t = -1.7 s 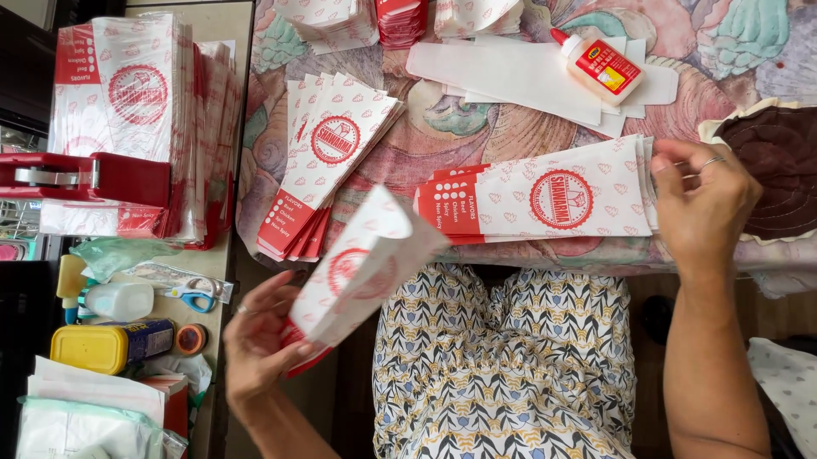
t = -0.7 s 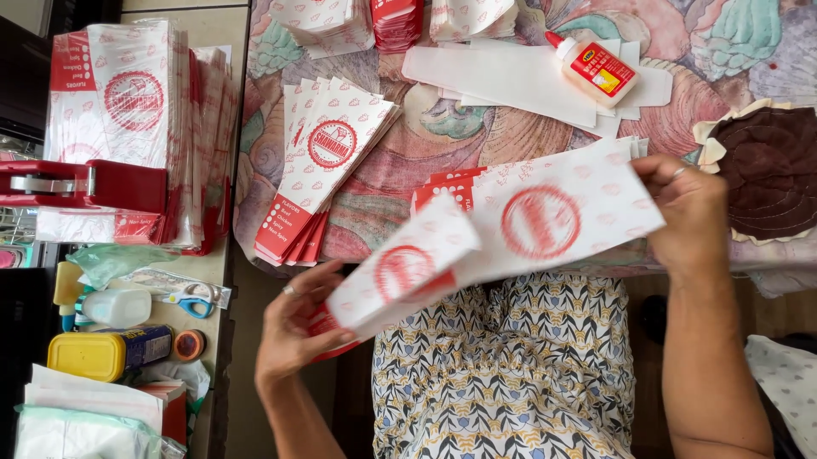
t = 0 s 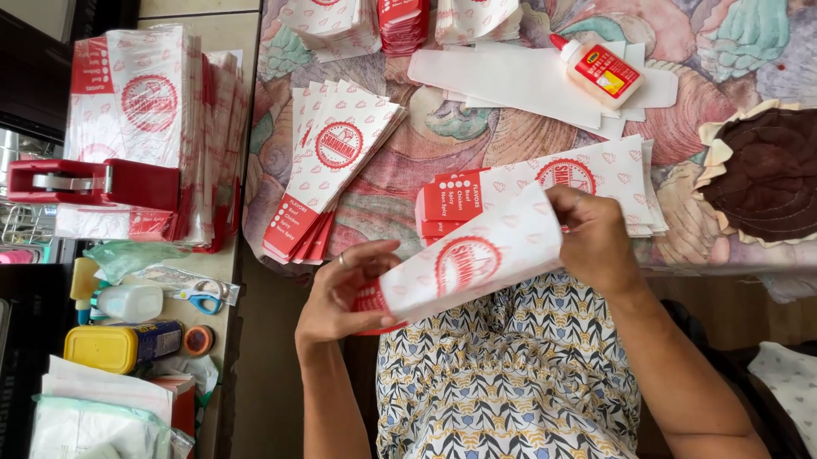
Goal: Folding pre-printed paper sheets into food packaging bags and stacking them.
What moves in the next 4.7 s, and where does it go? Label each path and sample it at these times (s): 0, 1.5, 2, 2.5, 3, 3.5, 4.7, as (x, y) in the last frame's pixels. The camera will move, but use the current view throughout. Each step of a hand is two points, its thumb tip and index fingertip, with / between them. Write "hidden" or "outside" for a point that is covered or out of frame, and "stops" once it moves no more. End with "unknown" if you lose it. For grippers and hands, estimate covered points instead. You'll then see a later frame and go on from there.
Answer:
bunch of red and white paper bags: (462, 264) (424, 205) (458, 225) (331, 261) (440, 260) (352, 265) (468, 257)
red and white paper bag: hidden hidden hidden hidden hidden (538, 205) (537, 183)
left hand: (393, 318)/(394, 246) (375, 262)/(348, 182) (405, 284)/(388, 199) (287, 321)/(247, 251) (379, 313)/(360, 234) (321, 327)/(283, 250) (410, 315)/(399, 243)
right hand: (525, 232)/(521, 211) (521, 193)/(530, 146) (553, 206)/(551, 180) (641, 186)/(647, 177) (530, 247)/(539, 215) (634, 184)/(640, 168) (566, 225)/(565, 203)

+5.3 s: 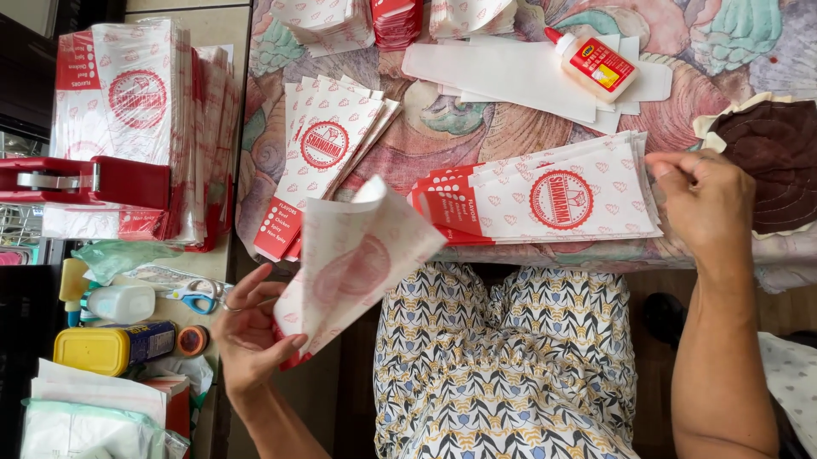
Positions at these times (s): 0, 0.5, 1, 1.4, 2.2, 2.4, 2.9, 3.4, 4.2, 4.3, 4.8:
bunch of red and white paper bags: (351, 270) (431, 267) (435, 269) (432, 272) (300, 276) (371, 272) (461, 268) (466, 267) (336, 276) (370, 276) (455, 271)
red and white paper bag: hidden hidden hidden (473, 279) (539, 195) (532, 188) (532, 188) (532, 188) hidden hidden hidden
red and white paper bag: hidden hidden hidden hidden hidden hidden hidden (512, 287) (537, 183) stops
left hand: (304, 336)/(264, 269) (374, 332)/(346, 246) (385, 322)/(366, 245) (378, 332)/(358, 252) (266, 349)/(225, 285) (317, 340)/(283, 262) (411, 330)/(394, 238) (417, 316)/(403, 238) (290, 344)/(248, 273) (318, 341)/(283, 265) (401, 331)/(382, 243)
right hand: (662, 167)/(653, 157) (506, 236)/(511, 202) (572, 199)/(569, 193) (521, 234)/(520, 221) (639, 163)/(643, 157) (651, 150)/(641, 139) (541, 225)/(544, 214) (556, 219)/(555, 198) (668, 155)/(665, 136) (631, 156)/(628, 146) (535, 218)/(535, 203)

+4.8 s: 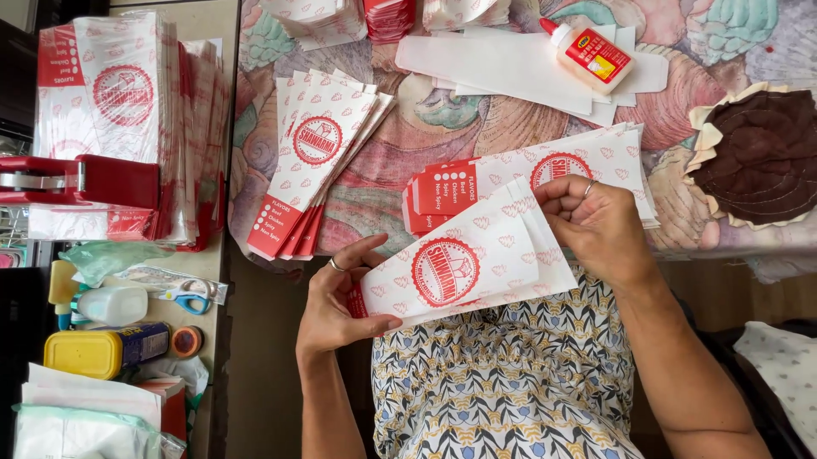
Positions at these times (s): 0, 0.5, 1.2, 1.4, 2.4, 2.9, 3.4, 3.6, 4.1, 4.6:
bunch of red and white paper bags: (453, 268) (443, 271) (367, 278) (406, 277) (446, 274) (281, 256) (380, 240) (445, 231) (465, 209) (605, 173)
red and white paper bag: hidden (534, 241) (536, 181) (536, 181) (536, 181) hidden hidden hidden hidden hidden
left hand: (400, 329)/(380, 240) (393, 318)/(381, 243) (305, 333)/(284, 267) (341, 323)/(320, 249) (381, 296)/(374, 251) (230, 310)/(199, 284) (321, 275)/(305, 233) (392, 248)/(386, 206) (397, 223)/(391, 175) (512, 169)/(525, 138)
right hand: (534, 213)/(534, 198) (556, 207)/(562, 186) (630, 141)/(634, 139) (525, 225)/(513, 209) (526, 230)/(526, 222) (635, 173)/(640, 152) (670, 154)/(662, 130) (591, 192)/(572, 146) (542, 197)/(530, 178) (700, 160)/(698, 164)

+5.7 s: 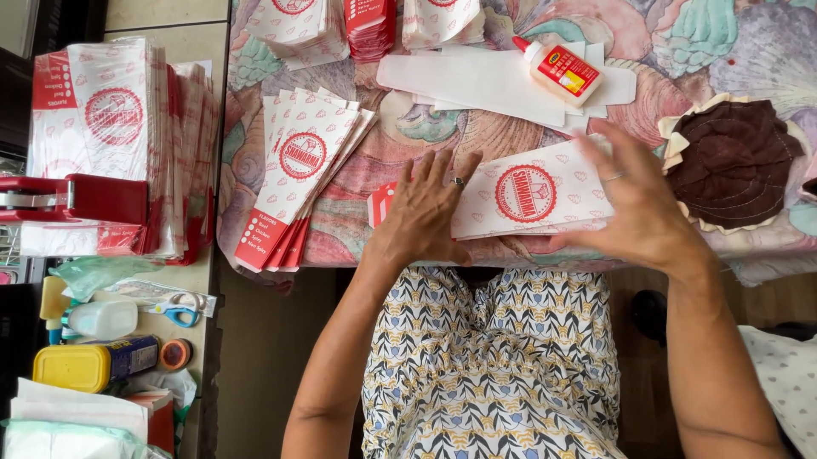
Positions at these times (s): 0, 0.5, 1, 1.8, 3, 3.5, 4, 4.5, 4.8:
bunch of red and white paper bags: hidden hidden hidden (293, 167) (443, 236) (395, 256) (339, 260) (443, 255) (420, 257)
stack of red and white paper bags: (504, 198) (488, 196) (468, 193) (484, 187) stops
red and white paper bag: hidden hidden hidden hidden hidden (490, 226) (511, 198) (511, 198) hidden
left hand: (471, 270)/(478, 154) (447, 224)/(477, 153) (496, 231)/(483, 176) (316, 202)/(248, 154) (408, 297)/(386, 203) (360, 304)/(339, 229) (295, 326)/(262, 256) (403, 323)/(384, 235) (385, 312)/(365, 239)
right hand: (556, 251)/(577, 132) (540, 241)/(514, 147) (509, 228)/(505, 174) (578, 184)/(618, 141) (533, 207)/(529, 184) (549, 193)/(551, 180) (632, 173)/(623, 167) (526, 230)/(526, 217) (555, 200)/(558, 188)

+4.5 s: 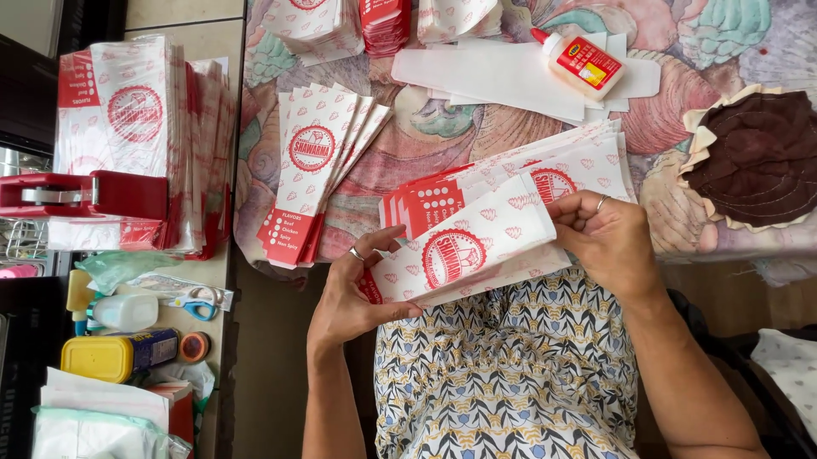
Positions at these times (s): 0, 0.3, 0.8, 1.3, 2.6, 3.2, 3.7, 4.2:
bunch of red and white paper bags: (457, 252) (434, 254) (368, 254) (464, 249) (446, 259) (405, 264) (382, 271) (445, 261)
red and white paper bag: hidden (515, 228) (531, 184) (531, 184) hidden hidden hidden hidden
red and white paper bag: hidden hidden hidden hidden hidden (507, 228) (521, 188) (521, 188)
left hand: (416, 320)/(397, 231) (398, 308)/(378, 235) (329, 323)/(292, 254) (423, 311)/(398, 222) (405, 315)/(384, 238) (374, 313)/(349, 245) (341, 333)/(309, 258) (401, 326)/(376, 240)
right hand: (542, 227)/(542, 213) (572, 196)/(575, 184) (640, 158)/(636, 149) (554, 218)/(552, 198) (525, 240)/(531, 215) (581, 191)/(591, 174) (596, 175)/(601, 172) (542, 227)/(540, 217)

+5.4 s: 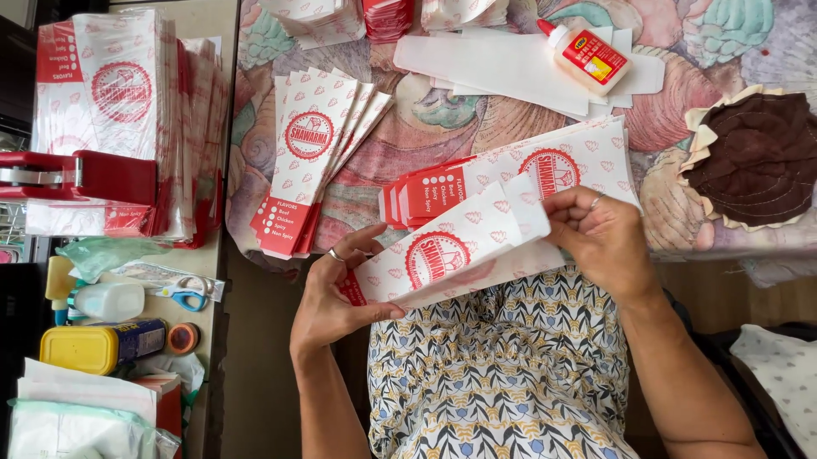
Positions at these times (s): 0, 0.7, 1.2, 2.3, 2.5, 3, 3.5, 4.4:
bunch of red and white paper bags: (447, 255) (419, 256) (454, 255) (478, 230) (537, 189) hidden hidden hidden
left hand: (404, 320)/(380, 230) (371, 311)/(348, 236) (411, 317)/(391, 231) (440, 288)/(424, 202) (454, 228)/(453, 157) (480, 248)/(495, 135) (515, 225)/(495, 150) (328, 188)/(268, 165)
right hand: (540, 223)/(539, 209) (558, 203)/(560, 187) (540, 224)/(534, 209) (558, 217)/(559, 200) (614, 182)/(616, 174) (559, 252)/(531, 133) (531, 200)/(527, 138) (568, 197)/(572, 115)

